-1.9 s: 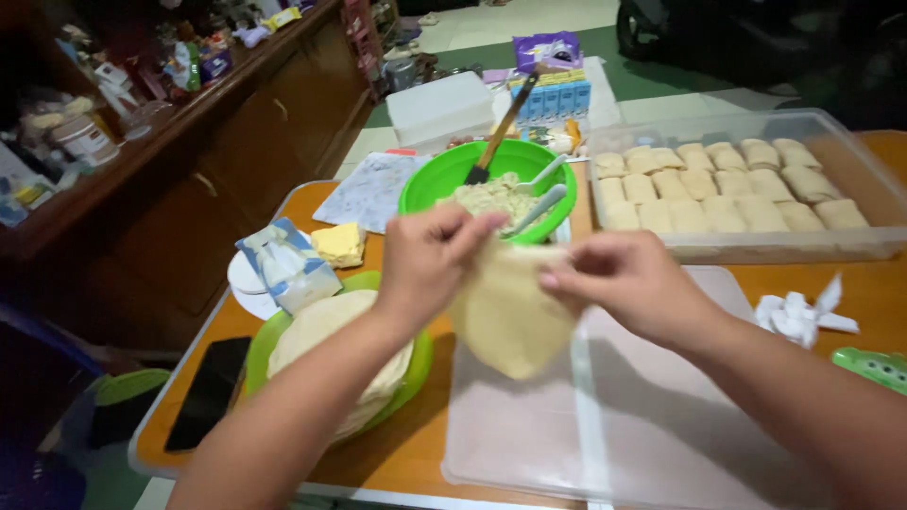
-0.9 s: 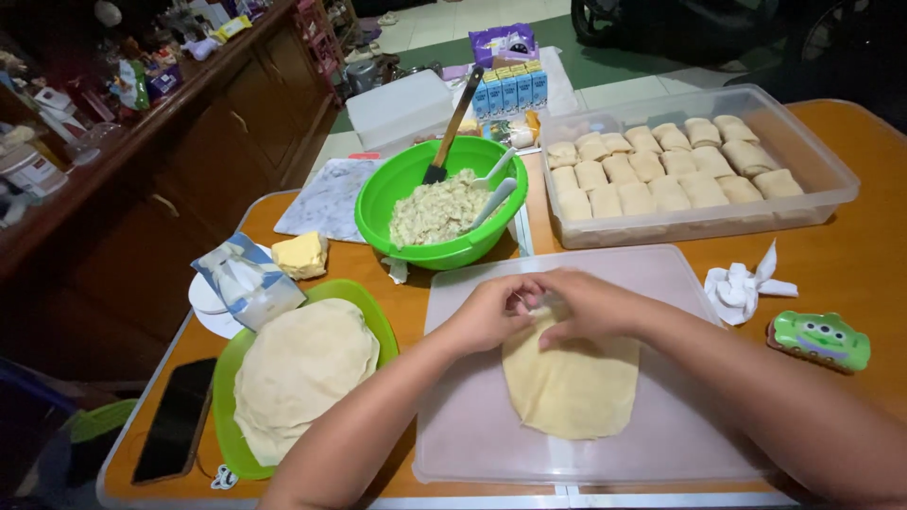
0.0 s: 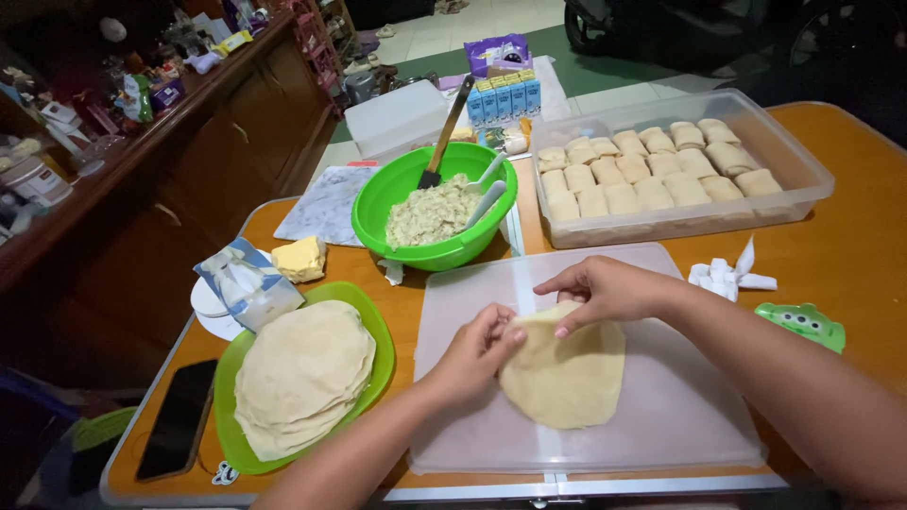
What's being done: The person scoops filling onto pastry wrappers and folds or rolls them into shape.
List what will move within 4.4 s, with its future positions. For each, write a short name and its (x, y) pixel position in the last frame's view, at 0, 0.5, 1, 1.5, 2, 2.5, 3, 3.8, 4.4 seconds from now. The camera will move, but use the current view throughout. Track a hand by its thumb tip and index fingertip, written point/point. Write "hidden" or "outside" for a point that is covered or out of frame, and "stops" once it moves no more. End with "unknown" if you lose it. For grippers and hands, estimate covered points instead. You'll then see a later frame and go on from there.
round pastry wrapper: (563, 368) (558, 300) (554, 352) (549, 362) (554, 362) (550, 358) (546, 343) stops
left hand: (523, 337)/(520, 331) (532, 277)/(527, 265) (548, 281)/(539, 276) (509, 329)/(491, 306) (514, 338)/(507, 315) (497, 351)/(482, 320) (626, 413)/(610, 397) (617, 383)/(610, 371) (614, 385)/(617, 356)
right hand: (561, 336)/(532, 294) (587, 292)/(587, 276) (567, 295)/(578, 290) (575, 307)/(582, 290) (582, 302)/(586, 284) (591, 320)/(586, 306) (639, 364)/(611, 355) (619, 358)/(614, 354) (635, 353)/(627, 353)

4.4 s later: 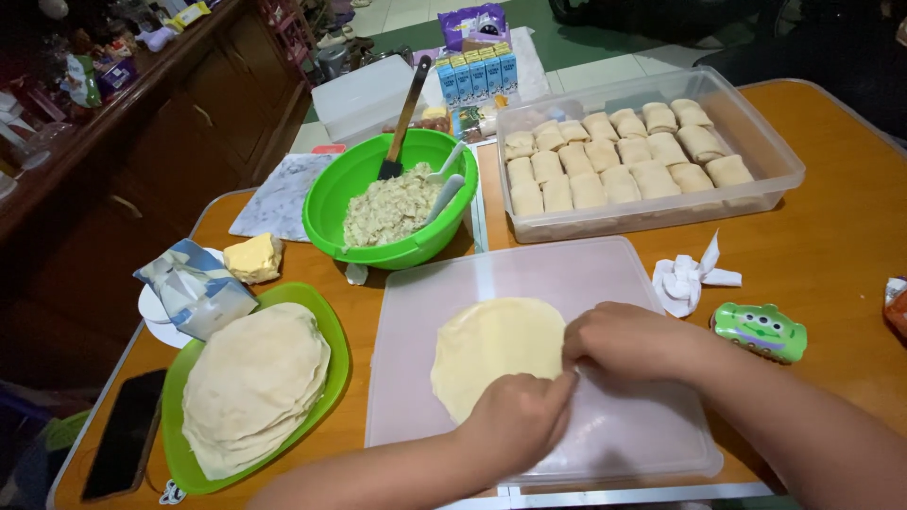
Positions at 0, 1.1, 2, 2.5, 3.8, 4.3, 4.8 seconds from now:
pale blue-grey plastic spoon: (444, 198) (444, 198) (444, 198) (444, 198) (444, 198) (426, 210) (408, 222)
left hand: (560, 406)/(565, 375) (436, 339)/(440, 318) (527, 408)/(528, 393) (457, 316)/(456, 309) (424, 312)/(433, 300) (412, 302)/(384, 271) (396, 298)/(352, 269)
right hand: (585, 369)/(578, 369) (550, 423)/(534, 395) (546, 414)/(540, 395) (546, 422)/(549, 414) (452, 250)/(454, 242) (427, 220)/(423, 213) (423, 217)/(422, 215)

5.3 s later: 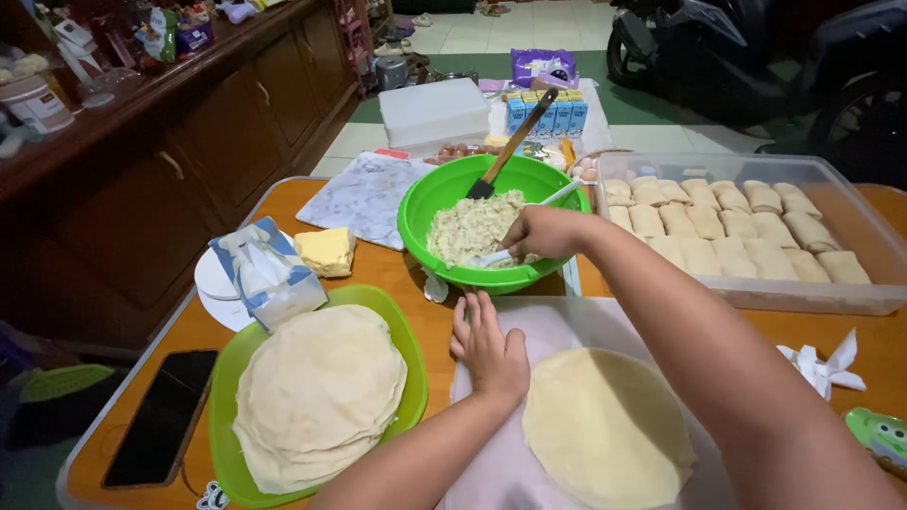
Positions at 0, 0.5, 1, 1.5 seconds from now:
pale blue-grey plastic spoon: (493, 258) (506, 237) (503, 249) (500, 260)
right hand: (517, 257)/(502, 252) (520, 234)/(508, 230) (518, 256)/(509, 253) (521, 256)/(505, 256)

